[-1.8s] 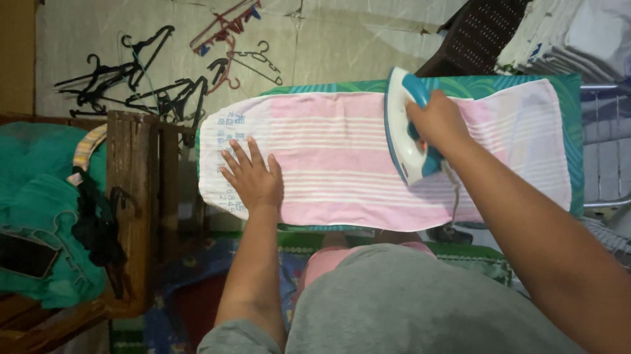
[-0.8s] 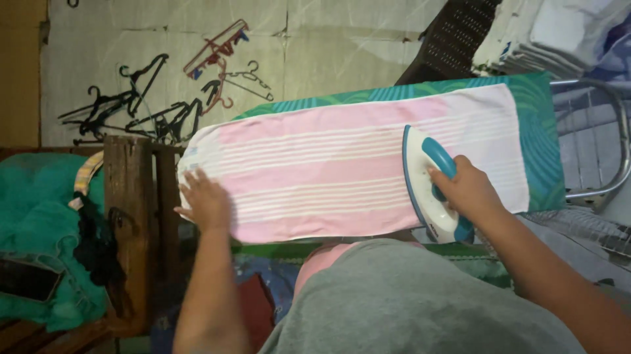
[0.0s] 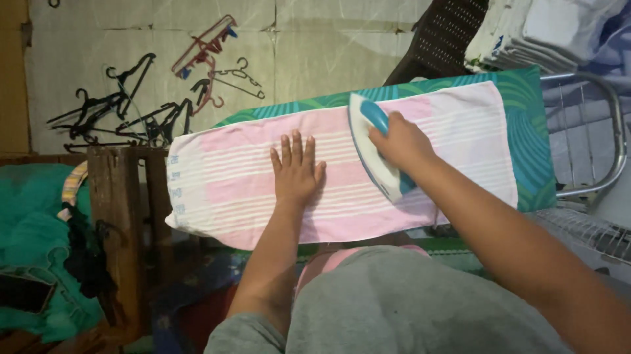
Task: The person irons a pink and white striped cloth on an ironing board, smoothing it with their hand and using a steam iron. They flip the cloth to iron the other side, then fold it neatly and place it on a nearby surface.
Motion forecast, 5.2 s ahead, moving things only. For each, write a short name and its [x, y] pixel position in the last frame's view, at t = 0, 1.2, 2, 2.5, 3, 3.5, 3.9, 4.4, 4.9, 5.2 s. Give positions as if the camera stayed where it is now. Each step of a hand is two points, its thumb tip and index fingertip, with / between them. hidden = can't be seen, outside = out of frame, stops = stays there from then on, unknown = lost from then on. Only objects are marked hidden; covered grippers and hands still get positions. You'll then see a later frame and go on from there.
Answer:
white and teal steam iron: [381, 148] [405, 173] [402, 175] [370, 133] [381, 192] [338, 154] [349, 189] [321, 159] [364, 195] [352, 180]
left hand: [323, 163]/[309, 137] [322, 163]/[309, 135] [321, 162]/[308, 135] [321, 161]/[307, 134] [301, 164]/[285, 140] [289, 185]/[269, 163] [289, 186]/[270, 163] [290, 186]/[270, 162] [248, 167]/[233, 156] [221, 178]/[204, 167]
right hand: [371, 133]/[391, 130] [398, 156]/[420, 158] [394, 159]/[416, 158] [359, 116]/[380, 115] [371, 183]/[393, 178] [323, 139]/[345, 135] [336, 180]/[359, 175] [305, 144]/[328, 137] [353, 186]/[375, 181] [339, 167]/[362, 165]

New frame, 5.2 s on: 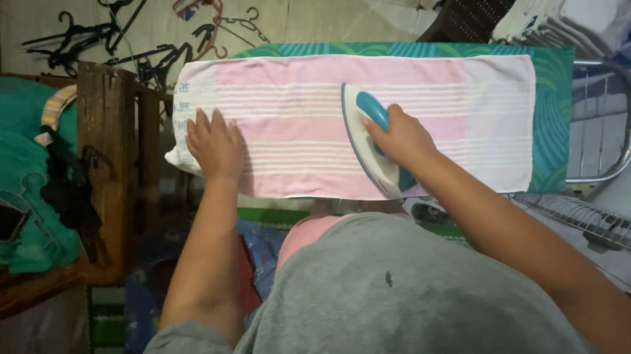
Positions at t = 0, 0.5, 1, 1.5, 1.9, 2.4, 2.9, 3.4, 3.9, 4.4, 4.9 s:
white and teal steam iron: [376, 141] [370, 156] [340, 100] [330, 130] [342, 124] [353, 112] [349, 146] [329, 101] [400, 152] [389, 121] [378, 115]
left hand: [234, 123]/[216, 109] [237, 125]/[215, 106] [235, 126]/[213, 107] [235, 126]/[213, 107] [235, 127]/[213, 108] [235, 130]/[213, 111] [235, 129]/[213, 110] [235, 129]/[214, 110] [236, 132]/[214, 112] [226, 127]/[212, 112] [290, 122]/[280, 103]
right hand: [366, 123]/[388, 126] [362, 147]/[384, 141] [331, 79]/[351, 82] [317, 117]/[339, 120] [329, 108]/[350, 108] [342, 95]/[364, 100] [337, 131]/[359, 133] [317, 83]/[337, 87] [391, 139]/[410, 144] [380, 103]/[400, 111] [368, 94]/[388, 103]

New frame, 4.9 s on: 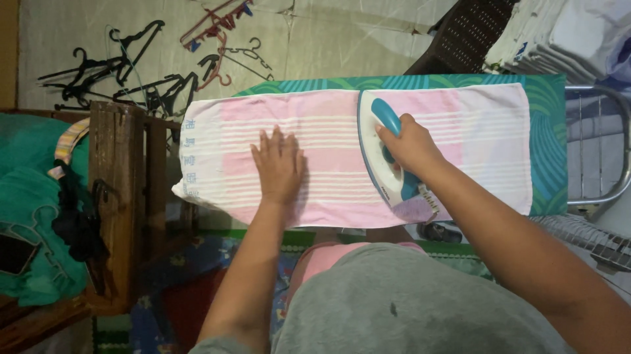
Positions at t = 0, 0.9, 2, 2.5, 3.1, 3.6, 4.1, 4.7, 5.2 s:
white and teal steam iron: [387, 148] [386, 148] [386, 147] [362, 120] [353, 99] [398, 159] [410, 149] [404, 175] [404, 169]
right hand: [377, 129]/[396, 135] [377, 130]/[395, 136] [377, 129]/[394, 136] [350, 97]/[368, 101] [339, 72]/[356, 80] [386, 140]/[406, 147] [405, 127]/[421, 135] [394, 160]/[412, 164] [396, 157]/[414, 158]

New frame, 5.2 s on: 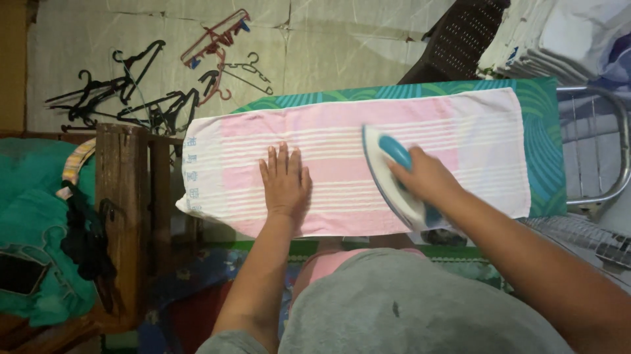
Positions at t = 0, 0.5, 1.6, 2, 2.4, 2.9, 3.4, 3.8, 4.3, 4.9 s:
white and teal steam iron: [398, 177] [409, 170] [439, 139] [550, 153] [566, 159] [412, 182] [377, 139] [384, 178] [374, 133] [386, 191]
pink and white striped cloth: [351, 166] [351, 166] [351, 166] [368, 167] [399, 160] [398, 152] stops
left hand: [305, 171]/[296, 150] [303, 169]/[296, 151] [366, 178]/[356, 149] [441, 182]/[435, 149] [456, 154]/[447, 129] [314, 168]/[299, 148] stops
right hand: [390, 165]/[408, 166] [399, 152]/[418, 155] [435, 115]/[447, 123] [569, 131]/[566, 140] [581, 137]/[577, 148] [410, 171]/[416, 175] [374, 121]/[386, 132] [378, 160]/[391, 166] [370, 113]/[384, 123] [379, 178]/[392, 182]

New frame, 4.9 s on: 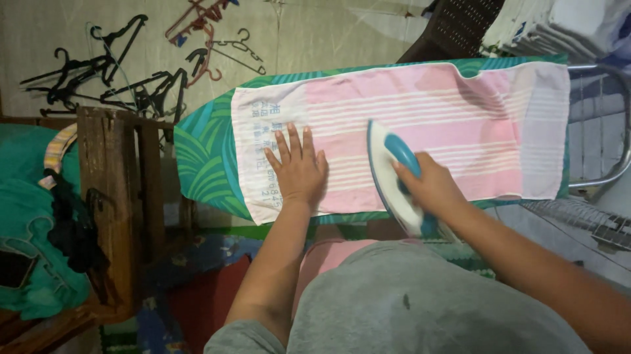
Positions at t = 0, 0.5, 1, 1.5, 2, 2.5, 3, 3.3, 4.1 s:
white and teal steam iron: [401, 178] [385, 138] [387, 155] [384, 166] [366, 126] [424, 186] [397, 99] [407, 159] [387, 109]
right hand: [395, 164]/[407, 169] [378, 120]/[394, 124] [380, 136]/[395, 145] [375, 149]/[393, 154] [357, 106]/[374, 114] [414, 175]/[431, 176] [390, 74]/[405, 80] [396, 139]/[415, 144] [378, 87]/[396, 91]

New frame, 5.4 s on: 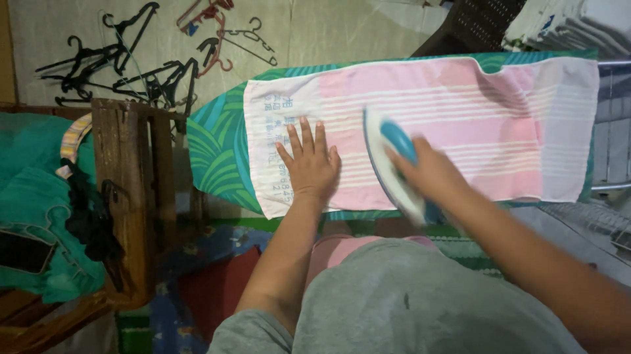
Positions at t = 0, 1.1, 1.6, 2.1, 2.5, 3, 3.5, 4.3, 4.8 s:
white and teal steam iron: [399, 165] [391, 168] [365, 97] [441, 187] [411, 96] [433, 179] [449, 130] [419, 177] [388, 111]
right hand: [389, 152]/[411, 151] [380, 155]/[401, 155] [353, 75]/[373, 78] [439, 174]/[453, 181] [404, 72]/[422, 78] [427, 162]/[444, 164] [449, 109]/[459, 117] [412, 164]/[428, 163] [377, 89]/[397, 90]

